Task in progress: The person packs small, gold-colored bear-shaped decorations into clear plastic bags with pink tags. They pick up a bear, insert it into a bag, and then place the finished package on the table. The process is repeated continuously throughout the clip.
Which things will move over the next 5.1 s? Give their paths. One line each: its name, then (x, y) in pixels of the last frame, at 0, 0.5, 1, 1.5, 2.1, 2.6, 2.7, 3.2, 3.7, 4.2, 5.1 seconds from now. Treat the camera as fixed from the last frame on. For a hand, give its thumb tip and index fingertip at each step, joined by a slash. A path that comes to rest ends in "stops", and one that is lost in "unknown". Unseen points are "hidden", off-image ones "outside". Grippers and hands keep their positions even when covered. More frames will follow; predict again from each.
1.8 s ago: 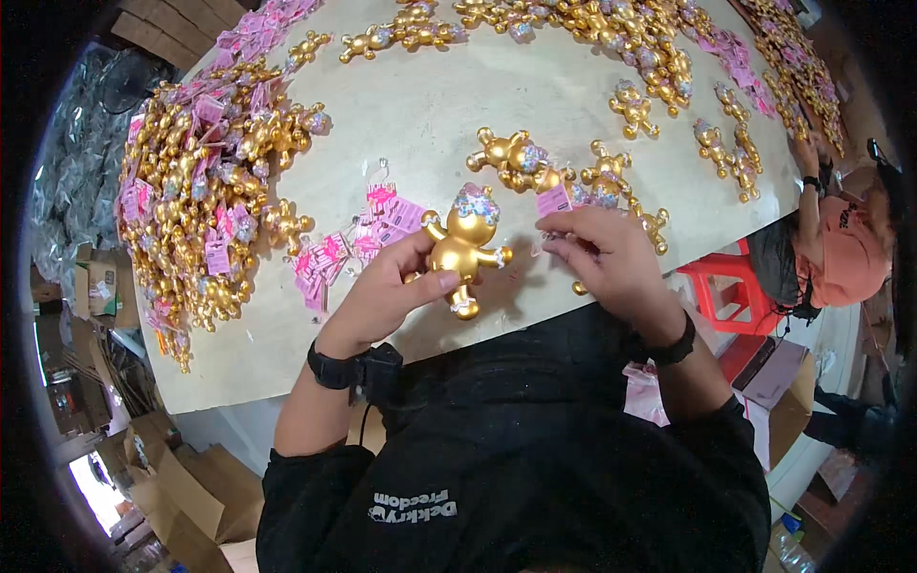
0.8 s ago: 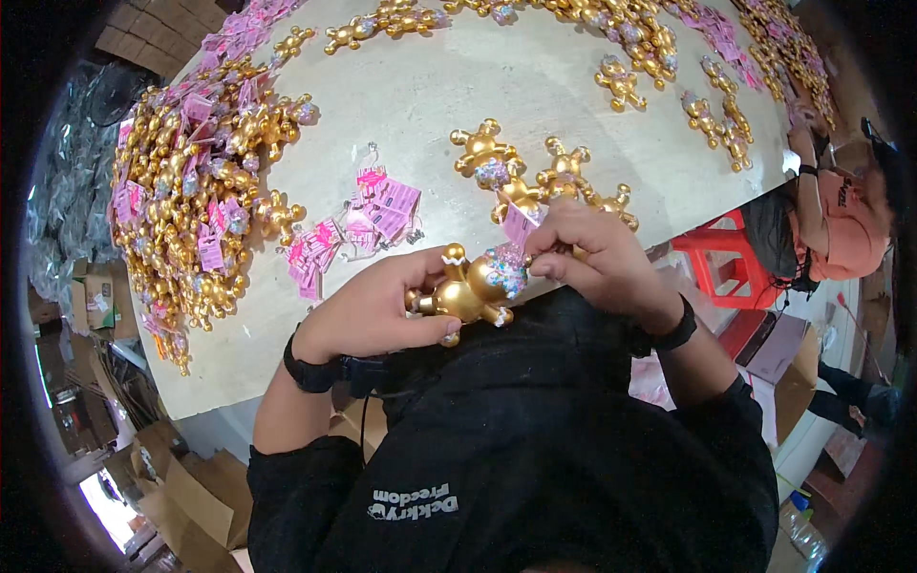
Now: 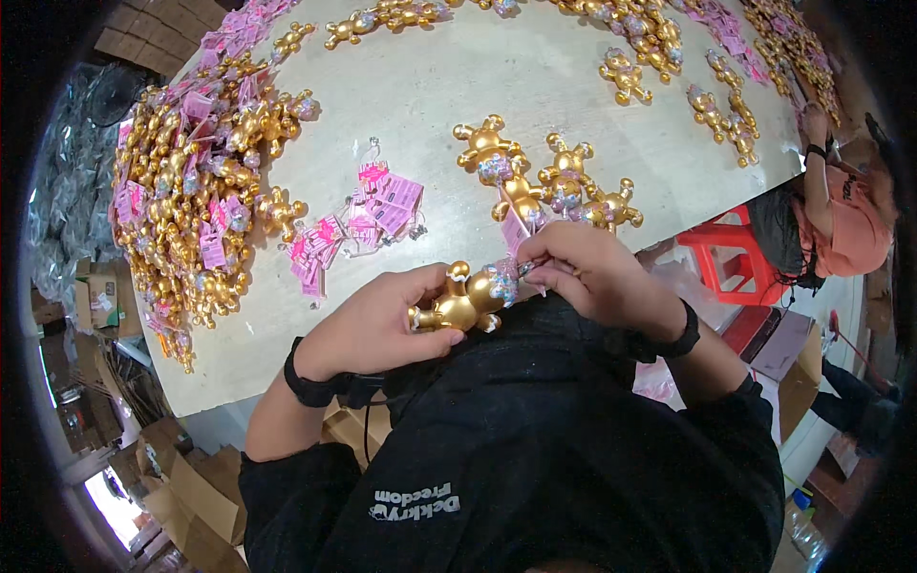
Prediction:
gold bear figurine: (466, 301) (469, 294) (482, 330) (481, 355) (496, 385) (499, 391) (501, 393) (503, 397) (496, 367) (365, 131) hidden
pink hang tag: hidden hidden hidden (526, 286) (533, 319) (534, 335) (534, 337) (533, 344) hidden hidden hidden
bunch of tagged gold bears: (545, 183) (545, 183) (545, 183) (545, 183) (545, 183) (545, 183) (545, 183) (545, 183) (537, 223) (423, 177) (137, 171)
left hand: (451, 340)/(462, 299) (459, 333)/(479, 269) (462, 365)/(491, 295) (473, 388)/(486, 329) (485, 414)/(492, 363) (488, 422)/(493, 370) (489, 423)/(495, 372) (489, 423)/(495, 373) (486, 390)/(486, 337) (410, 171)/(360, 87) (144, 155)/(109, 180)
right hand: (532, 281)/(528, 260) (534, 289)/(533, 270) (534, 313)/(530, 295) (539, 334)/(530, 318) (545, 368)/(543, 357) (550, 376)/(556, 371) (550, 377)/(556, 373) (550, 377)/(553, 381) (540, 331)/(530, 332) (611, 199)/(604, 185) (628, 194)/(627, 205)

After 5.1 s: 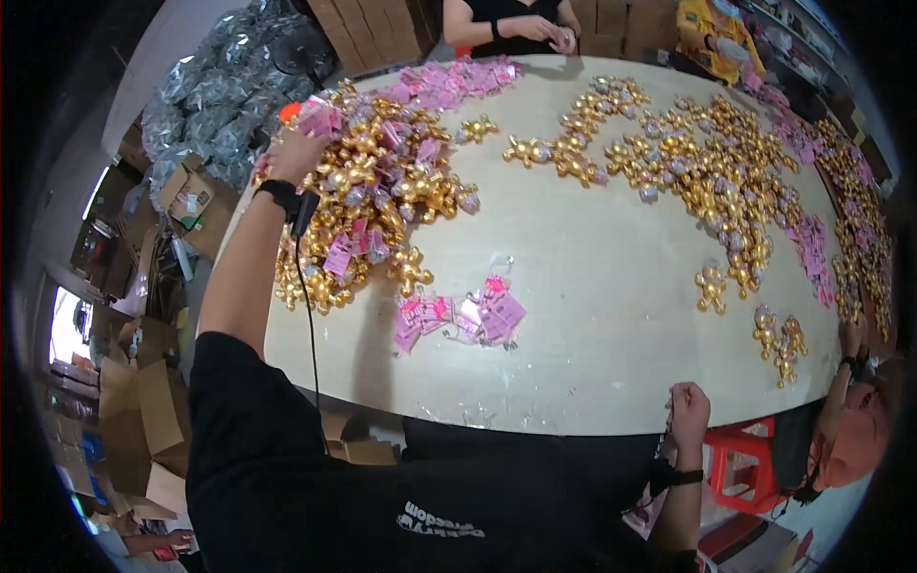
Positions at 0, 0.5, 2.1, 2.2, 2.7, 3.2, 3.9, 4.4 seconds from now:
bunch of pink hang tags: (491, 314) (505, 310) (555, 382) (543, 395) (548, 400) (570, 395) (584, 424) (584, 424)
gold bear figurine: (711, 286) (711, 286) (711, 286) (711, 286) (711, 286) (711, 286) (650, 304) (541, 362)
left hand: (326, 137)/(284, 127) (489, 327)/(494, 286) (554, 381)/(564, 351) (551, 373)/(555, 353) (557, 382)/(566, 385) (571, 396)/(578, 364) (524, 373)/(532, 366) (551, 374)/(529, 344)
right hand: (676, 385)/(671, 393) (678, 387)/(673, 395) (578, 375)/(572, 350) (556, 395)/(559, 358) (552, 407)/(549, 385) (645, 357)/(629, 358) (645, 328)/(645, 325) (586, 387)/(597, 355)

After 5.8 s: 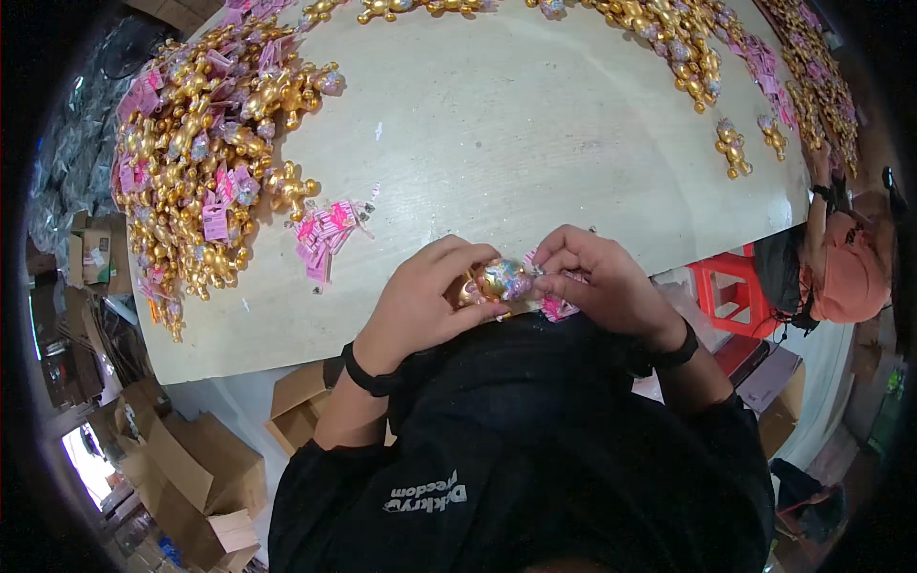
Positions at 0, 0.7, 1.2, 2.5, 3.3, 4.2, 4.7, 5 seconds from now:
gold bear figurine: (490, 284) (501, 348) (505, 365) (506, 374) (511, 373) (515, 315) (515, 321) (526, 298)
left hand: (501, 309)/(494, 257) (511, 373)/(515, 323) (507, 397)/(518, 343) (509, 401)/(515, 355) (506, 398)/(518, 355) (520, 347)/(516, 289) (520, 351)/(519, 286) (542, 320)/(529, 260)
right hand: (543, 287)/(536, 265) (542, 345)/(544, 330) (544, 370)/(544, 357) (546, 368)/(557, 372) (544, 372)/(558, 381) (555, 312)/(559, 298) (554, 309)/(561, 303) (556, 242)/(559, 267)

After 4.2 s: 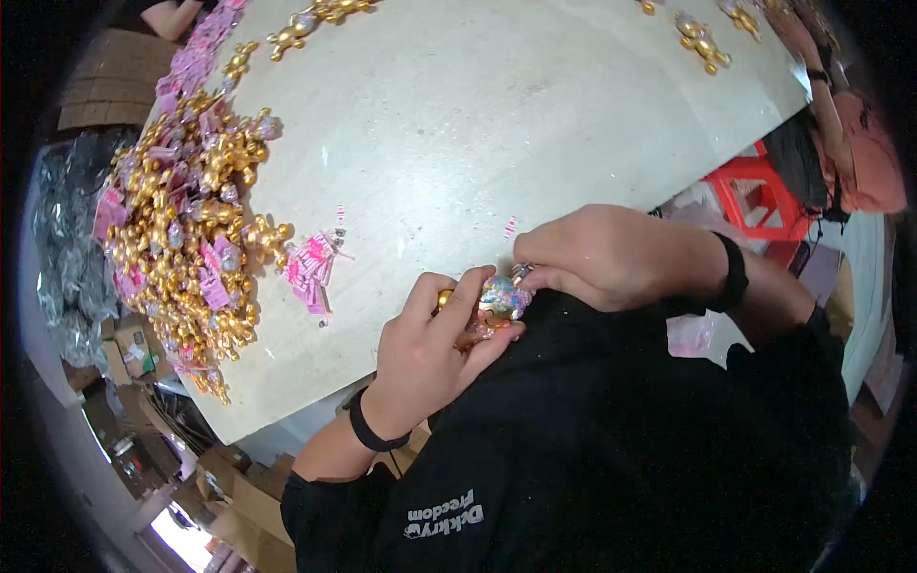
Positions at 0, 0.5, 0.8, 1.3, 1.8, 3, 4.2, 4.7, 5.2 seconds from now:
gold bear figurine: (487, 307) (487, 312) (493, 284) (483, 266) (491, 261) (492, 248) (494, 244) (494, 252) (500, 263)
left hand: (516, 332)/(490, 273) (514, 337)/(490, 271) (522, 301)/(492, 239) (499, 266)/(477, 218) (512, 261)/(486, 216) (504, 250)/(490, 203) (503, 251)/(488, 203) (504, 254)/(489, 207) (517, 261)/(496, 223)
right hand: (537, 287)/(540, 269) (532, 286)/(542, 275) (502, 216)/(524, 238) (486, 170)/(525, 221) (489, 172)/(532, 210) (496, 180)/(536, 197) (499, 151)/(528, 206) (497, 161)/(524, 196) (507, 191)/(521, 208)

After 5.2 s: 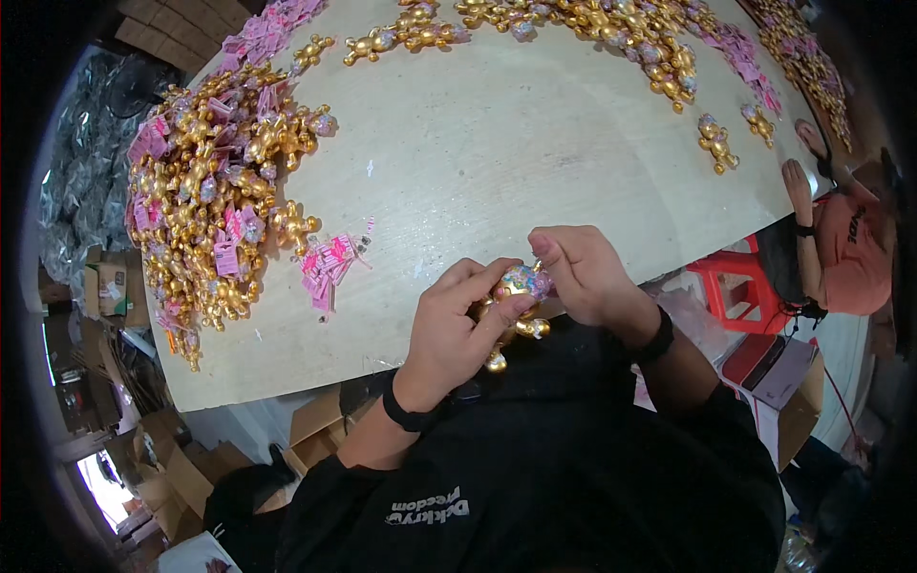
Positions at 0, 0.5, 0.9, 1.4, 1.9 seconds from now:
gold bear figurine: (512, 299) (519, 281) (523, 278) (523, 291) (515, 284)
left hand: (527, 300)/(515, 266) (531, 294)/(516, 247) (534, 284)/(519, 237) (528, 295)/(516, 251) (519, 288)/(509, 242)
right hand: (534, 241)/(538, 259) (539, 222)/(545, 257) (548, 215)/(562, 248) (544, 255)/(564, 267) (541, 253)/(552, 247)

